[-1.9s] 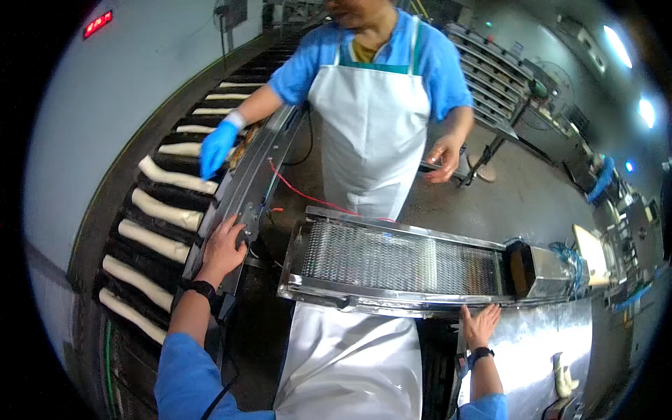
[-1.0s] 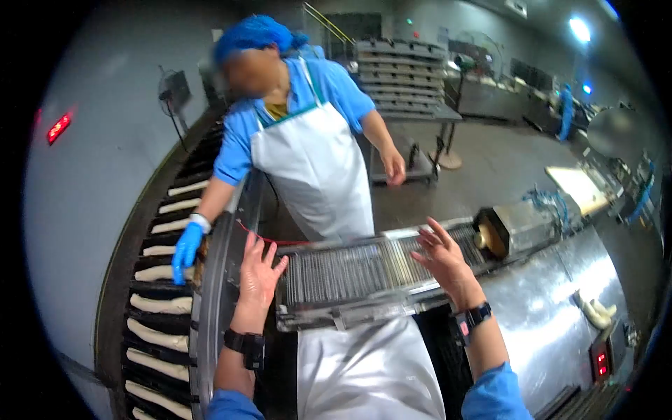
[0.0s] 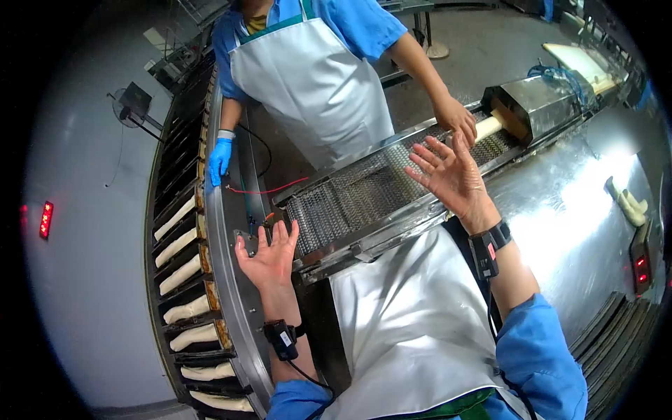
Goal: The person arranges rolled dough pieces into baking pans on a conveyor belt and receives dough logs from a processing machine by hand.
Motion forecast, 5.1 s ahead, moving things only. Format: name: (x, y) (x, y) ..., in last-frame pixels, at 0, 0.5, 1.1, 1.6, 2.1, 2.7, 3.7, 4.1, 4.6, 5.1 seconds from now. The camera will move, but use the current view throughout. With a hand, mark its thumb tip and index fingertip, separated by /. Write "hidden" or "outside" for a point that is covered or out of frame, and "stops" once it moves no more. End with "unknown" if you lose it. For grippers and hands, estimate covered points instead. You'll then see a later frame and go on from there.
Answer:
rolled dough log: hidden hidden hidden (476, 99) (476, 99) (477, 116) (278, 97) (201, 245) stops
black multi-slot baking pan: hidden hidden (175, 144) (175, 144) (190, 201) (176, 212) (165, 222) (168, 218) (193, 199) (201, 195)
left hand: (238, 235)/(262, 223) (253, 209)/(275, 206) (334, 185)/(339, 191) (302, 174)/(286, 174) (225, 228)/(203, 255) (219, 246)/(184, 272) (218, 249)/(191, 279) (215, 248)/(192, 279) (226, 248)/(197, 272) (240, 239)/(210, 274)
right hand: (457, 132)/(430, 141) (462, 117)/(435, 131) (425, 155)/(409, 149) (422, 151)/(417, 143) (446, 149)/(441, 147) (452, 146)/(443, 119) (242, 49)/(239, 61) (319, 150)/(308, 132) (495, 162)/(511, 147) (501, 153)/(521, 144)

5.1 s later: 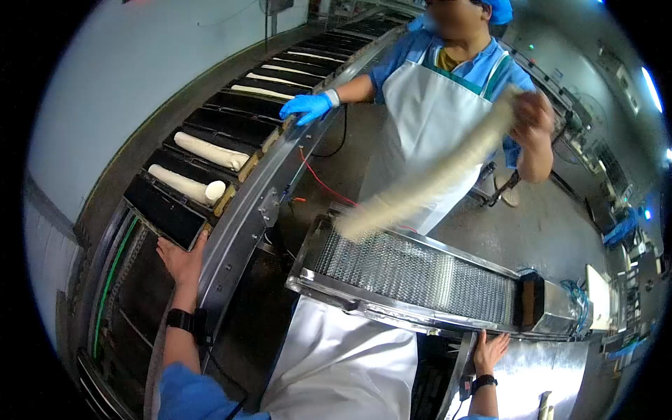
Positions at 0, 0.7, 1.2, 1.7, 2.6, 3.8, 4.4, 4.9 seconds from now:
rolled dough log: (184, 185) (184, 185) (184, 185) (184, 185) (184, 185) (184, 185) (145, 203) (131, 223)
rolled dough log: hidden hidden hidden (512, 298) (486, 285) (112, 246) stops
black multi-slot baking pan: (196, 170) (198, 164) (193, 168) (193, 172) (168, 159) (163, 174) (157, 195) (157, 195)
left hand: (206, 234)/(159, 237) (200, 229)/(159, 227) (194, 236)/(157, 234) (195, 241)/(157, 236) (175, 221)/(138, 219) (168, 241)/(130, 237) (167, 193)/(149, 194) (142, 211)/(126, 207)
right hand: (484, 331)/(505, 333) (495, 312)/(512, 309) (497, 314)/(515, 306) (501, 316)/(519, 300) (471, 289)/(482, 274) (469, 331)/(468, 313) (445, 368)/(445, 354) (434, 382)/(435, 367)

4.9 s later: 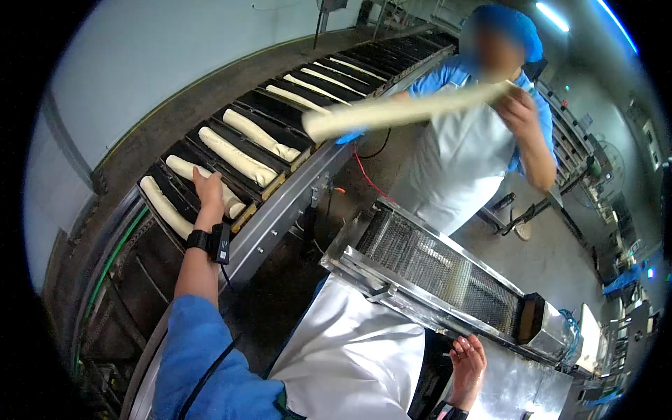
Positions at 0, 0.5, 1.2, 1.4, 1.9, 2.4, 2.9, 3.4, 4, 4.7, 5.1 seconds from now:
rolled dough log: (202, 182) (157, 240) (157, 240) (157, 240) hidden hidden hidden hidden hidden hidden hidden
rolled dough log: hidden hidden hidden hidden (529, 296) (529, 296) (522, 295) (523, 349) (512, 410) (498, 338) (413, 179)
black multi-slot baking pan: hidden hidden hidden hidden hidden hidden hidden hidden (286, 124) (274, 147) (272, 142)
left hand: (217, 172)/(195, 166) (244, 169)/(220, 160) (288, 175)/(274, 149) (308, 195)/(325, 178) (305, 208)/(314, 194) (297, 201)/(304, 186) (294, 200)/(302, 186) (286, 194)/(296, 182) (292, 194)/(299, 175) (293, 181)/(274, 193) (298, 180)/(281, 190)
right hand: (473, 347)/(472, 336) (463, 342)/(463, 333) (467, 345)/(465, 336) (471, 343)/(469, 334) (477, 327)/(483, 322) (504, 314)/(517, 301) (490, 291)/(495, 284) (509, 385)/(511, 385) (505, 407)/(517, 410) (490, 348)/(490, 347) (489, 201)/(454, 192)

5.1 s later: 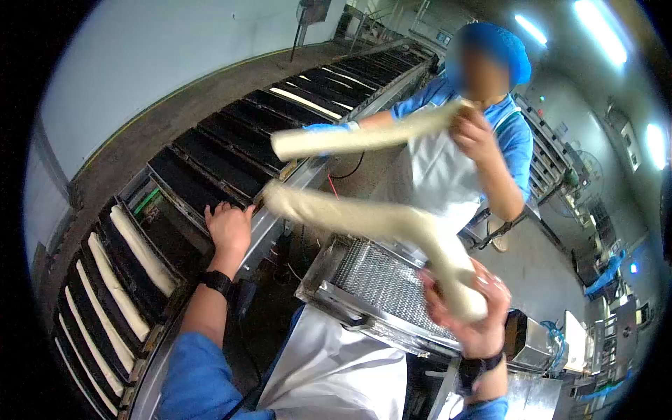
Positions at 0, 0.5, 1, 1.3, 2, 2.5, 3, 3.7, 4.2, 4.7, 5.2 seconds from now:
rolled dough log: (383, 220) (201, 167) stops
rolled dough log: hidden hidden hidden hidden hidden hidden hidden hidden (499, 332) (485, 339) (472, 281)
black multi-slot baking pan: (223, 160) (233, 152) (228, 153) (223, 143) (225, 143) (225, 144) (217, 154) (216, 159) (216, 158) (217, 159) (207, 159)
left hand: (251, 205)/(234, 215) (245, 205)/(230, 217) (225, 204)/(209, 219) (219, 198)/(203, 215) (216, 199)/(201, 214) (216, 199)/(201, 214) (227, 210)/(209, 216) (208, 230)/(168, 218) (204, 229)/(172, 219) (209, 230)/(172, 221) (208, 230)/(169, 225)
right hand: (482, 274)/(436, 248) (419, 325)/(427, 307) (445, 339)/(467, 331) (444, 334)/(468, 325) (443, 336)/(466, 323) (441, 339)/(461, 325) (447, 340)/(462, 328) (475, 342)/(493, 334) (484, 341)/(497, 323) (486, 339)/(490, 333) (540, 270)/(535, 248)

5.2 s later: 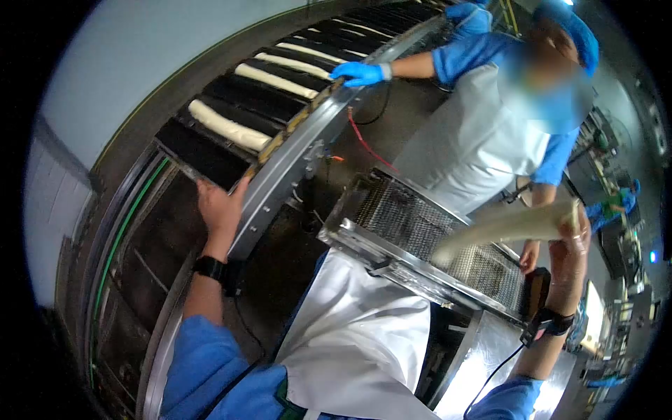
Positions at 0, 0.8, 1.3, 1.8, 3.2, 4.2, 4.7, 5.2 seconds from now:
rolled dough log: (504, 228) (185, 154) (185, 154) (185, 154) (156, 216) (131, 228) hidden hidden
black multi-slot baking pan: (239, 112) (274, 111) (270, 110) (239, 118) (209, 175) stops
left hand: (244, 179)/(204, 180) (242, 182)/(204, 176) (235, 182)/(203, 176) (245, 184)/(210, 179) (171, 214)/(154, 210) (302, 183)/(306, 166) (298, 177)/(305, 164) (296, 176)/(303, 160)
right hand: (568, 220)/(564, 200) (476, 302)/(492, 291) (471, 317)/(499, 315) (475, 319)/(487, 309) (474, 311)/(487, 296) (495, 311)/(514, 313) (500, 299)/(519, 289) (492, 272)/(502, 259)

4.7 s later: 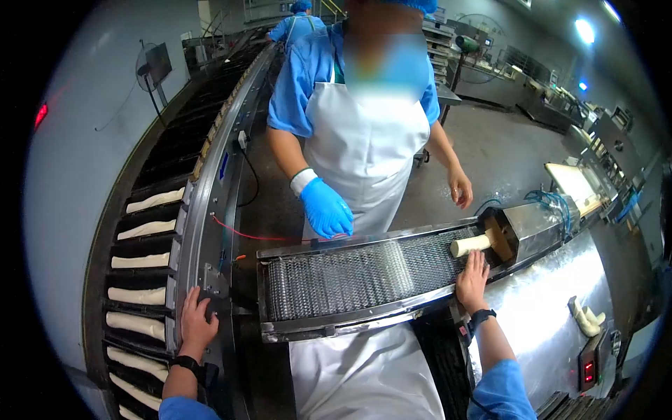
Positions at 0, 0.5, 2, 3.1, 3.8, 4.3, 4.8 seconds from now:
rolled dough log: (470, 245) (460, 247) (511, 307) (497, 322) (411, 312) (134, 243) (118, 301)
left hand: (211, 316)/(207, 302) (207, 318)/(202, 301) (206, 314)/(202, 300) (210, 317)/(208, 303) (214, 317)/(212, 302) (216, 314)/(214, 301) (178, 309)/(174, 292)
right hand: (464, 273)/(475, 251) (435, 260)/(436, 242) (495, 317)/(516, 292) (501, 309)/(492, 317) (449, 286)/(433, 284) (167, 270)/(159, 250) (427, 326)/(418, 315)

